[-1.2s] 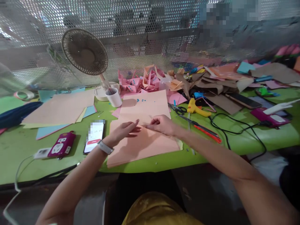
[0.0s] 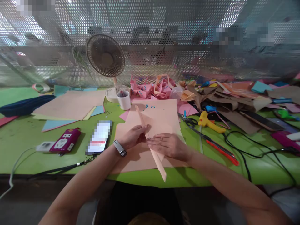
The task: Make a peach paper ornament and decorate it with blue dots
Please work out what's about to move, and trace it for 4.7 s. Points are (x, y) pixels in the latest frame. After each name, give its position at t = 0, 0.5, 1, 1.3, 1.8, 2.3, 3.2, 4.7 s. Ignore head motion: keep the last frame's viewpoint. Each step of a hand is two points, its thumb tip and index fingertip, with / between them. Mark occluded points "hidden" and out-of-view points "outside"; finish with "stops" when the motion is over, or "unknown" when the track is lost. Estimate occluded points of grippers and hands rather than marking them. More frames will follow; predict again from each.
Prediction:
folded peach paper triangle: (152, 142) (152, 142) (152, 138) (155, 136) (155, 132) (162, 144) (165, 143) (165, 145)
left hand: (151, 126)/(147, 132) (153, 134)/(154, 131) (156, 132)/(155, 137) (153, 128)/(153, 133) (154, 130)/(164, 133) (158, 133)/(162, 139) (161, 138)/(157, 142) (163, 139)/(154, 146)
right hand: (156, 147)/(147, 148) (157, 148)/(149, 148) (158, 148)/(150, 147) (159, 148)/(152, 147) (153, 137)/(156, 134) (160, 130)/(160, 130) (160, 129)/(161, 137) (160, 128)/(160, 134)

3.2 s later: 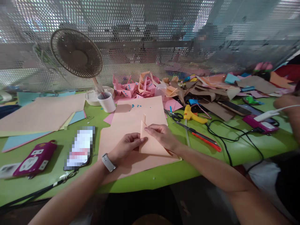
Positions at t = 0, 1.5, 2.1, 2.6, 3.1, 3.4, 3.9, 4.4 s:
folded peach paper triangle: (152, 142) (152, 146) (156, 133) (156, 140) (156, 145) stops
left hand: (147, 139)/(144, 143) (149, 139)/(142, 147) (143, 135)/(143, 133) (149, 147)/(150, 150) (152, 157)/(151, 160) (151, 159)/(153, 158) (154, 148)/(151, 156) (154, 154)/(152, 159)
right hand: (145, 129)/(147, 137) (144, 128)/(146, 135) (156, 116)/(153, 121) (150, 123)/(149, 129) (146, 130)/(150, 136) (147, 129)/(150, 135) (146, 127)/(147, 133) (146, 125)/(148, 132)

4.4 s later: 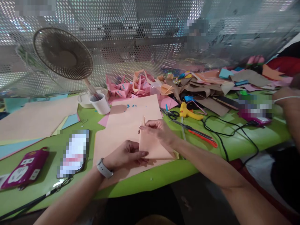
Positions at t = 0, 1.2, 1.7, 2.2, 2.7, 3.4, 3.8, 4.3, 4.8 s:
folded peach paper triangle: (152, 145) (128, 123) (126, 128) (130, 124) (134, 119) (132, 122) (133, 125) (133, 128) (133, 130)
left hand: (150, 155)/(149, 160) (135, 131)/(136, 132) (140, 135)/(140, 134) (139, 136)/(140, 137) (130, 128)/(130, 130) (131, 131)/(133, 133) (129, 129)/(128, 128) stops
right hand: (140, 126)/(142, 133) (151, 112)/(148, 115) (138, 127)/(144, 133) (141, 123)/(147, 130) (143, 119)/(149, 124) (143, 123)/(144, 125) (170, 119)/(167, 118) (173, 117)/(176, 116) (180, 116)/(182, 116)

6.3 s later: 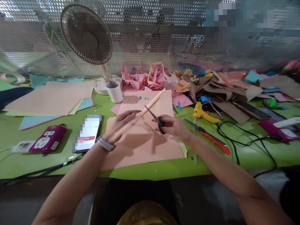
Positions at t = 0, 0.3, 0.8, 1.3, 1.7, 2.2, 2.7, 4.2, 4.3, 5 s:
folded peach paper triangle: (141, 120) (155, 107) (137, 108) (135, 106) (136, 108) (130, 108) (125, 104) (131, 105) stops
black-handled scissors: (157, 120) (160, 114) (162, 115) (153, 127) (153, 129) (153, 124) (154, 126) stops
left hand: (136, 116)/(138, 114) (147, 124)/(147, 124) (137, 115)/(140, 119) (136, 115)/(136, 121) (138, 117)/(139, 121) (137, 115)/(138, 118) (132, 113)/(133, 119) (135, 115)/(135, 120) stops
right hand: (157, 130)/(155, 123) (158, 123)/(158, 119) (160, 127)/(158, 125) (154, 137)/(155, 140) (155, 138)/(156, 137) (156, 130)/(159, 132) (156, 133)/(161, 132) (156, 134)/(159, 135) stops

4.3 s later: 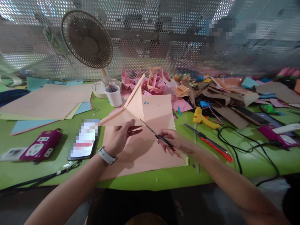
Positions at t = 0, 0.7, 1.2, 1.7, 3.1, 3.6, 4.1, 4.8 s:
folded peach paper triangle: (131, 111) (130, 111) (130, 111) (130, 111) (131, 111) (134, 113) (136, 115) (139, 118)
left hand: (135, 120)/(136, 126) (136, 121)/(137, 126) (135, 121)/(136, 126) (135, 121)/(136, 126) (135, 121)/(136, 127) (137, 123)/(138, 128) (139, 125)/(140, 130) (143, 127)/(145, 131)

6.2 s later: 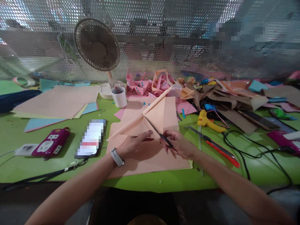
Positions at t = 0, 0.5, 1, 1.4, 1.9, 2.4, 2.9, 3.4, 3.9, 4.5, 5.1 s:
folded peach paper triangle: (146, 121) (146, 122) (146, 121) (146, 121) (146, 121) (144, 123) (135, 114) (140, 122) (141, 137) (145, 148) (147, 145)
black-handled scissors: (161, 134) (161, 135) (161, 135) (161, 134) (161, 135) (160, 134) (174, 127) (183, 109) (181, 113) stops
left hand: (150, 133)/(152, 137) (150, 134)/(152, 138) (151, 132)/(153, 139) (151, 132)/(152, 139) (150, 134)/(153, 139) (150, 138)/(152, 135) (138, 120)/(140, 122) (146, 130)/(146, 133) (141, 144)/(141, 147) (140, 143)/(139, 140) (139, 139)/(142, 137)
right hand: (158, 140)/(163, 141) (157, 141)/(163, 141) (157, 141)/(163, 141) (157, 140)/(162, 141) (157, 140)/(162, 142) (159, 139)/(163, 141) (175, 135)/(175, 134) (183, 113)/(190, 116) (163, 140)/(155, 132) (156, 146)/(155, 147) (154, 140)/(151, 139)

